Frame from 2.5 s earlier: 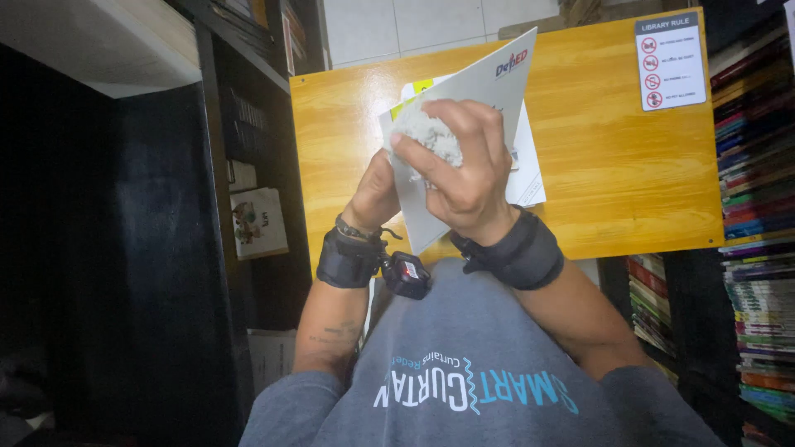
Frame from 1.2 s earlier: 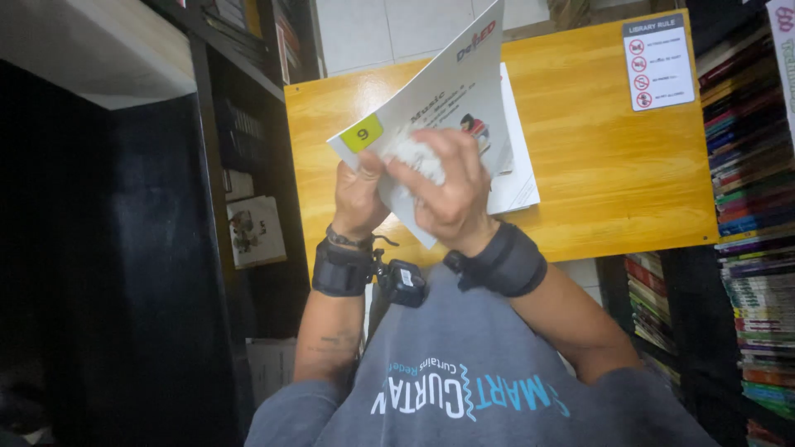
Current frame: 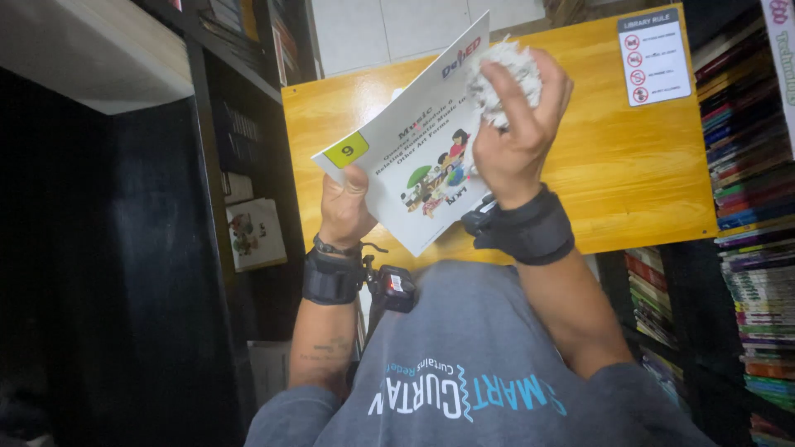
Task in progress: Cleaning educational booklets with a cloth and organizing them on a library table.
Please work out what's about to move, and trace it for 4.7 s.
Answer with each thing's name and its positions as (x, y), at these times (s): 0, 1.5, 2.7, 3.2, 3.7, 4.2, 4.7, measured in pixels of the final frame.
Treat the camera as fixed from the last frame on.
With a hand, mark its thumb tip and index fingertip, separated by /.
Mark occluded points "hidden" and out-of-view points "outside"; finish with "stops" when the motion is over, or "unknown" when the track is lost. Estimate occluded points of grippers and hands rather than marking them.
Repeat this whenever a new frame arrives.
white Music module booklet: (420, 139) (411, 122) (404, 117) (408, 119) (415, 116) (407, 110) (416, 116)
crumpled white cloth: (507, 82) (387, 167) (474, 91) (491, 89) (496, 86) (398, 161) (391, 172)
left hand: (353, 170)/(381, 131) (324, 167)/(379, 116) (356, 166)/(374, 135) (361, 168)/(379, 137) (368, 164)/(391, 140) (356, 151)/(368, 112) (324, 167)/(387, 122)
right hand: (489, 110)/(483, 69) (393, 195)/(366, 177) (460, 134)/(439, 89) (479, 124)/(463, 77) (487, 121)/(469, 75) (399, 184)/(379, 163) (399, 198)/(374, 182)

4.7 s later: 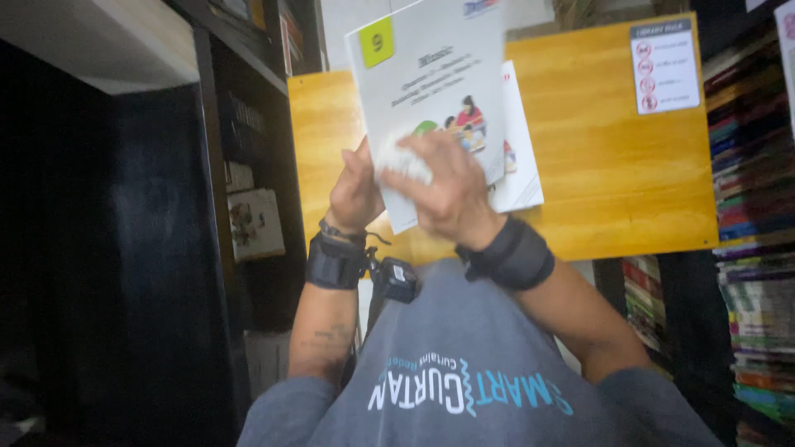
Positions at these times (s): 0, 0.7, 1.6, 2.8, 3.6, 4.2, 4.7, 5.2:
white Music module booklet: (431, 106) (440, 112) (422, 119) (433, 105) (434, 100) (417, 111) (412, 112) (410, 110)
crumpled white cloth: (404, 161) (413, 140) (493, 111) (410, 167) (412, 152) (419, 162) (463, 130) (478, 122)
left hand: (338, 153)/(401, 112) (368, 158)/(402, 116) (375, 151)/(393, 125) (334, 133)/(400, 104) (364, 149)/(402, 105) (369, 144)/(384, 116) (364, 149)/(382, 119) (359, 145)/(381, 115)
right hand: (410, 189)/(387, 170) (409, 165)/(388, 143) (492, 138)/(475, 99) (418, 185)/(391, 166) (414, 177)/(389, 159) (418, 179)/(400, 162) (461, 151)/(440, 131) (483, 150)/(458, 117)

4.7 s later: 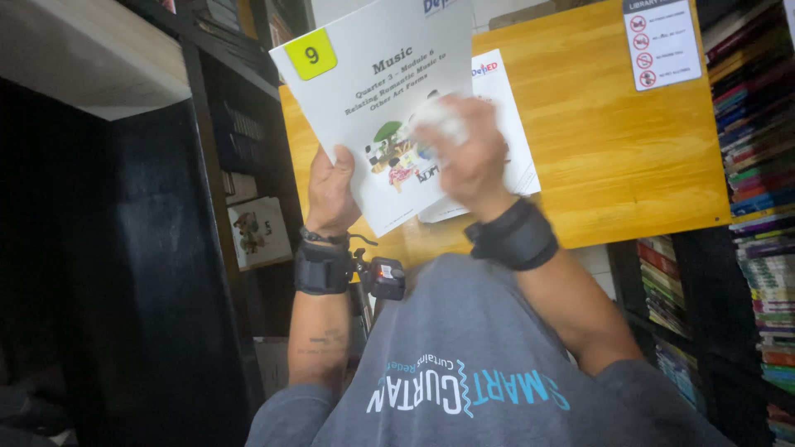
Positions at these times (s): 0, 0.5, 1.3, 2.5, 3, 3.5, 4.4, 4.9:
white Music module booklet: (389, 109) (386, 108) (390, 87) (387, 89) (374, 92) (405, 86) (396, 73) (396, 70)
crumpled white cloth: (441, 124) (456, 114) (388, 179) (425, 133) (409, 143) (387, 168) (383, 172) (381, 178)
left hand: (342, 151)/(360, 118) (336, 147)/(359, 115) (305, 140)/(368, 96) (344, 139)/(352, 106) (335, 145)/(342, 113) (347, 137)/(356, 100) (310, 147)/(356, 92) (318, 142)/(361, 96)
right hand: (441, 145)/(416, 127) (464, 142)/(435, 111) (400, 196)/(370, 188) (425, 162)/(404, 142) (418, 163)/(390, 149) (393, 186)/(369, 173) (387, 193)/(362, 183) (393, 199)/(366, 189)

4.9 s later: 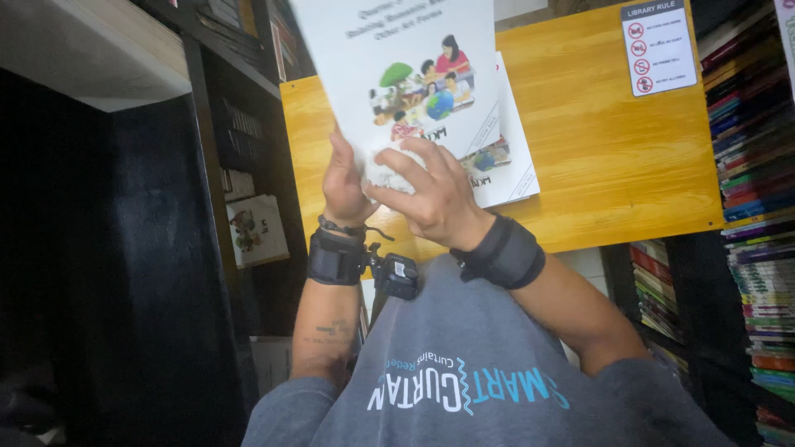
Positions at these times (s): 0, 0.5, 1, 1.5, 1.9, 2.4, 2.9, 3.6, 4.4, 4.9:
white Music module booklet: (410, 68) (398, 72) (379, 74) (380, 79) (379, 86) (419, 88) (441, 72) (446, 115) (451, 128) (471, 121)
crumpled white cloth: (390, 174) (430, 149) (440, 143) (447, 143) (464, 127) (463, 102) (462, 101) (551, 155) (555, 89) (495, 94)
left hand: (330, 136)/(373, 93) (363, 138)/(366, 101) (349, 141)/(350, 106) (350, 147)/(355, 114) (348, 151)/(355, 117) (371, 149)/(380, 110) (400, 149)/(422, 107) (385, 105)/(344, 45) (421, 156)/(425, 119) (443, 168)/(446, 91)
right hand: (401, 196)/(374, 185) (437, 169)/(412, 151) (443, 169)/(421, 148) (444, 172)/(426, 149) (469, 158)/(446, 129) (464, 132)/(436, 98) (438, 130)/(444, 89) (509, 176)/(533, 136) (526, 103)/(553, 69) (470, 123)/(472, 81)

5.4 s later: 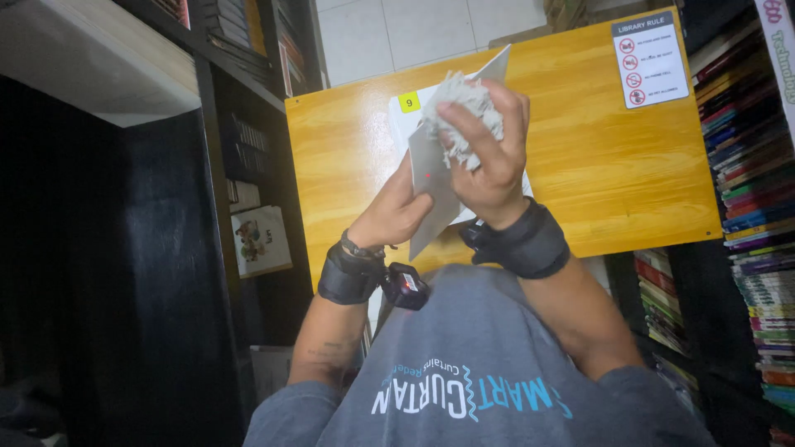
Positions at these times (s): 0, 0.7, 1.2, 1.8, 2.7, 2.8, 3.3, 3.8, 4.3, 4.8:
white Music module booklet: (450, 151) (447, 156) (444, 157) (445, 157) (440, 162) (435, 156) (434, 151) (426, 147) stops
crumpled white cloth: (463, 118) (433, 157) (451, 132) (432, 147) (494, 98) (468, 114) (421, 169) (400, 180) (410, 185) (405, 181)
left hand: (424, 196)/(436, 132) (399, 213)/(419, 133) (411, 194)/(423, 134) (420, 176)/(417, 123) (407, 172)/(404, 124) (403, 169)/(400, 122) (400, 169)/(400, 118) (340, 153)/(388, 115) (334, 150)/(398, 120) (354, 156)/(395, 122)
right hand: (445, 149)/(440, 114) (433, 185)/(409, 161) (445, 164)/(426, 130) (430, 171)/(412, 149) (498, 118)/(490, 81) (472, 141)/(454, 110) (433, 184)/(408, 160) (403, 198)/(382, 187) (419, 205)/(395, 188) (409, 199)/(389, 185)

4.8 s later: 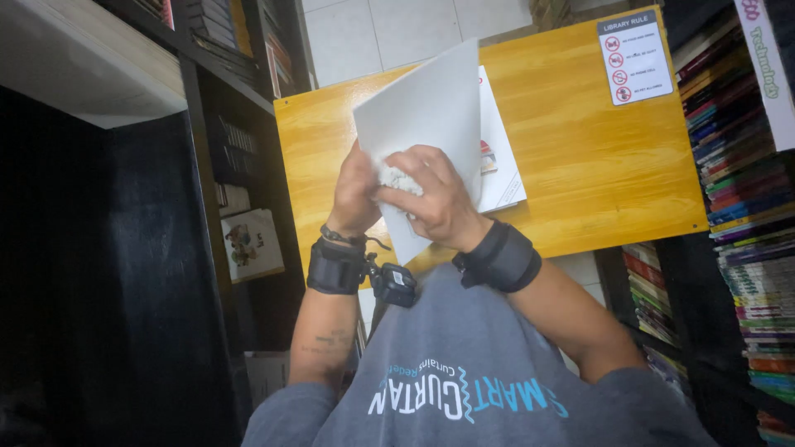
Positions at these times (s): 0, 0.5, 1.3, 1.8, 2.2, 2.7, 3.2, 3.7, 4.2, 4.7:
white Music module booklet: (420, 147) (418, 148) (423, 154) (427, 136) (433, 135) (430, 128) (421, 133) (414, 139) (415, 140) (421, 137)
crumpled white cloth: (400, 181) (418, 159) (479, 116) (417, 170) (412, 171) (403, 166) (450, 138) (474, 112) (482, 96) (444, 132)
left hand: (348, 156)/(389, 122) (366, 156)/(385, 132) (370, 153)/(389, 130) (379, 139)/(394, 107) (354, 160)/(409, 125) (348, 157)/(404, 125) (372, 155)/(390, 133) (362, 160)/(386, 136) (359, 158)/(383, 137) (364, 152)/(382, 112)
right hand: (404, 199)/(384, 186) (428, 177)/(404, 159) (473, 132)/(462, 110) (422, 195)/(399, 176) (425, 189)/(399, 168) (411, 190)/(386, 171) (454, 166)/(429, 139) (456, 131)/(457, 104) (470, 117)/(465, 92) (449, 156)/(426, 130)

